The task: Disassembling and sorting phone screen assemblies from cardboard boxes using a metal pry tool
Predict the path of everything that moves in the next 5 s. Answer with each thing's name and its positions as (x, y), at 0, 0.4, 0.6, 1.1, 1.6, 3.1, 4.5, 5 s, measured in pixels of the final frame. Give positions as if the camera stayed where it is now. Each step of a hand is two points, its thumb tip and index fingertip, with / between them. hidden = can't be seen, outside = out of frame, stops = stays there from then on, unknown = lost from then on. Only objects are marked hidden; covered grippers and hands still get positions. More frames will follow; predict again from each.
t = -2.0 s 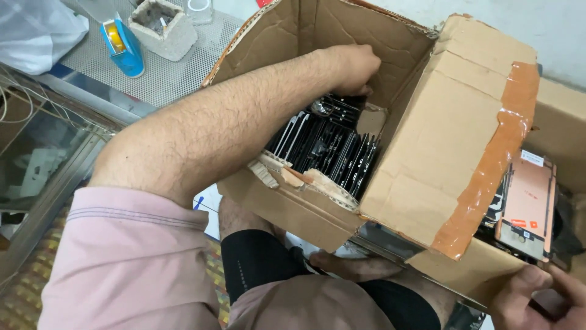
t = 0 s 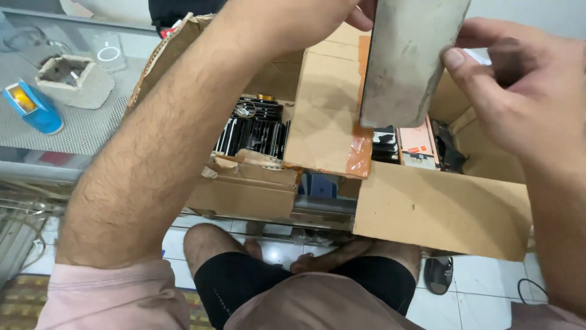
phone screen with worn gray metal back: (412, 50) (457, 75) (486, 78) (447, 105) (456, 106) (446, 149) (453, 155) (456, 151)
flat metal pry tool: (508, 62) (528, 120) (516, 150) (523, 119) (528, 115) (491, 212) (455, 127) (470, 155)
right hand: (461, 49)/(461, 26) (492, 71)/(486, 62) (519, 111)/(509, 91) (485, 103)/(489, 97) (487, 104)/(492, 104) (469, 182)/(473, 172) (480, 144)/(488, 151) (466, 170)/(480, 153)

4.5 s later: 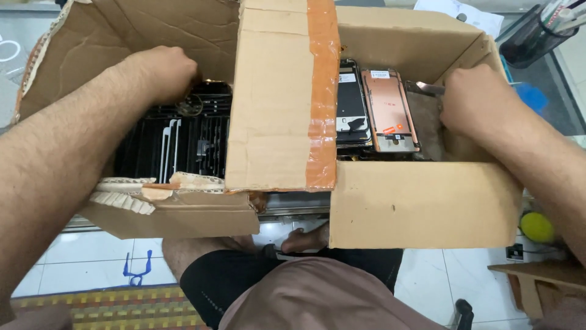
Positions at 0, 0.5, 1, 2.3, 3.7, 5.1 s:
black phone screen with yellow dots: hidden hidden (163, 56) (372, 38) (379, 50) (374, 59)
flat metal pry tool: (428, 89) (447, 123) (475, 177) (441, 68) (504, 30) (434, 139)
black backing film: hidden hidden hidden (375, 32) (382, 45) (376, 55)
left hand: (180, 89)/(186, 92) (191, 82)/(181, 83) (154, 45)/(128, 48) (351, 18)/(357, 23) (375, 39)/(379, 38) (375, 49)/(382, 45)
right hand: (457, 107)/(466, 112) (443, 146)/(458, 123) (444, 168)/(460, 149) (385, 68)/(383, 59) (499, 33)/(498, 21) (416, 120)/(420, 119)

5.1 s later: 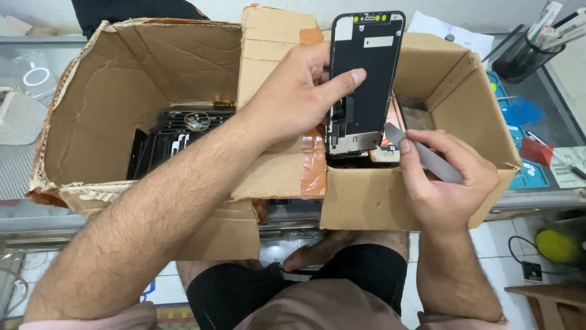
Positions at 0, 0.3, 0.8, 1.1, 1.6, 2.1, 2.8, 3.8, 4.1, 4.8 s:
black phone screen with yellow dots: (363, 82) (363, 83) (360, 82) (361, 83) (367, 85) (370, 87) (372, 88) (372, 92) stops
flat metal pry tool: (424, 154) (419, 155) (417, 151) (418, 150) (504, 143) (486, 52) (490, 54) (490, 60) stops
black backing film: (365, 79) (365, 79) (363, 79) (362, 81) (369, 82) (373, 83) (375, 85) (375, 89) stops
left hand: (364, 75)/(370, 71) (364, 76)/(365, 80) (360, 76)/(352, 89) (361, 78)/(358, 87) (362, 78)/(365, 88) (366, 78)/(371, 79) (368, 84)/(373, 83) (367, 90)/(368, 90) stops
right hand: (406, 137)/(410, 135) (403, 134)/(405, 134) (404, 133)/(403, 132) (403, 133)/(402, 133) (463, 131)/(475, 121) (454, 38)/(456, 33) (460, 39)/(457, 34) (458, 43)/(453, 44) stops

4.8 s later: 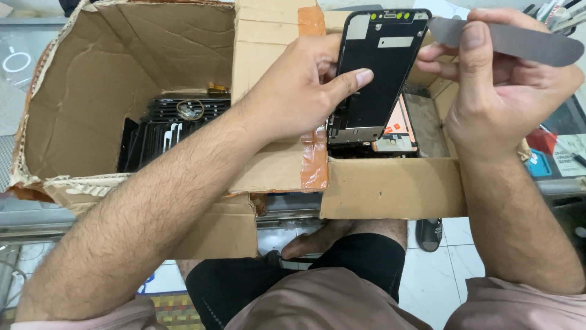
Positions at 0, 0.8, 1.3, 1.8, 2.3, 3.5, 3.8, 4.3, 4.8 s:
flat metal pry tool: (507, 41) (509, 38) (505, 40) (538, 40) (464, 70) (456, 87) (474, 83) (480, 71) (486, 59)
left hand: (372, 76)/(372, 77) (370, 78)/(378, 71) (374, 78)/(379, 76) (372, 75)/(371, 78) (376, 81)/(359, 96) (372, 73)/(343, 85) (373, 74)/(349, 88) (375, 78)/(362, 91) (374, 86)/(348, 99)
right hand: (475, 21)/(470, 20) (470, 24)/(465, 23) (472, 22)/(468, 23) (518, 30)/(495, 23) (420, 30)/(425, 29) (410, 73)/(412, 61) (427, 53)/(439, 37) (415, 60)/(431, 24) (420, 55)/(439, 39)

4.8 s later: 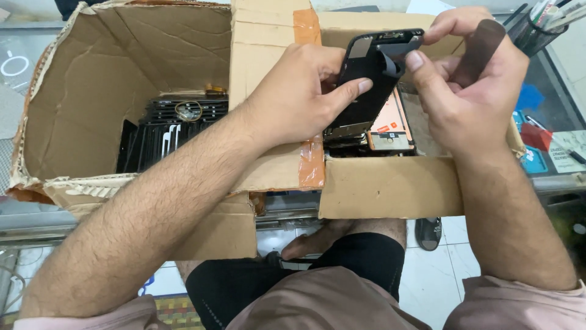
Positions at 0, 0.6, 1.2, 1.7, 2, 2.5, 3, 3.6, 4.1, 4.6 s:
black phone screen with yellow dots: (371, 82) (371, 84) (388, 76) (399, 66) (400, 68) (389, 84) (391, 78) (375, 85) (383, 86) (377, 91)
flat metal pry tool: (478, 55) (492, 61) (518, 52) (512, 89) (512, 91) (552, 146) (578, 180) hidden hidden (462, 70)
black backing film: (376, 80) (376, 81) (391, 77) (401, 71) (402, 73) (392, 88) (393, 81) (378, 87) (385, 85) (381, 87)
left hand: (369, 83)/(343, 97) (367, 82)/(362, 93) (370, 61)/(378, 76) (367, 62)/(389, 44) (369, 67)/(390, 52) (373, 81)/(385, 76) (367, 79)/(374, 64) (351, 80)/(354, 69) (360, 66)/(365, 59) (366, 61)/(376, 60)
right hand: (414, 52)/(432, 36) (419, 47)/(430, 38) (443, 40)/(454, 41) (444, 48)/(455, 52) (443, 49)/(455, 53) (433, 78)/(444, 72) outside/(569, 163) (525, 189)/(521, 181) (569, 198)/(559, 179) (416, 80)/(441, 57)

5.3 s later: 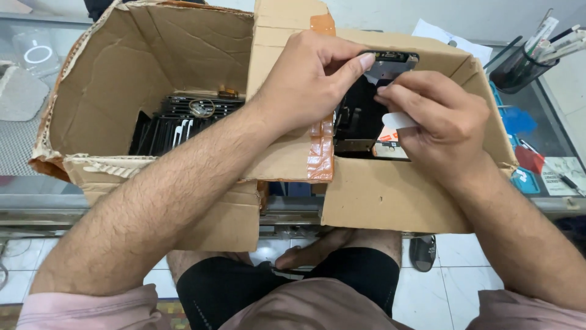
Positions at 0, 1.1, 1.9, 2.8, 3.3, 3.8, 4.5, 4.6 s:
black phone screen with yellow dots: (368, 99) (372, 95) (376, 91) (367, 75) (365, 72) (369, 78) (384, 83) (382, 86)
flat metal pry tool: (401, 120) (408, 137) hidden (458, 148) (513, 112) (566, 78) (458, 93) (449, 90)
black backing film: (372, 97) (369, 104) (388, 121) (389, 143) (443, 115) (484, 75) hidden hidden
left hand: (373, 62)/(342, 85) (373, 51)/(361, 79) (368, 43)/(343, 74) (354, 26)/(342, 55) (347, 16)/(349, 38) (355, 29)/(366, 45) (368, 37)/(384, 42) (371, 38)/(387, 40)
right hand: (394, 86)/(388, 86) (384, 112)/(395, 112) (405, 108)/(430, 117) (413, 169)/(413, 157) (463, 121)/(467, 113) (484, 78)/(505, 79) (414, 102)/(408, 100) (405, 107)/(403, 102)

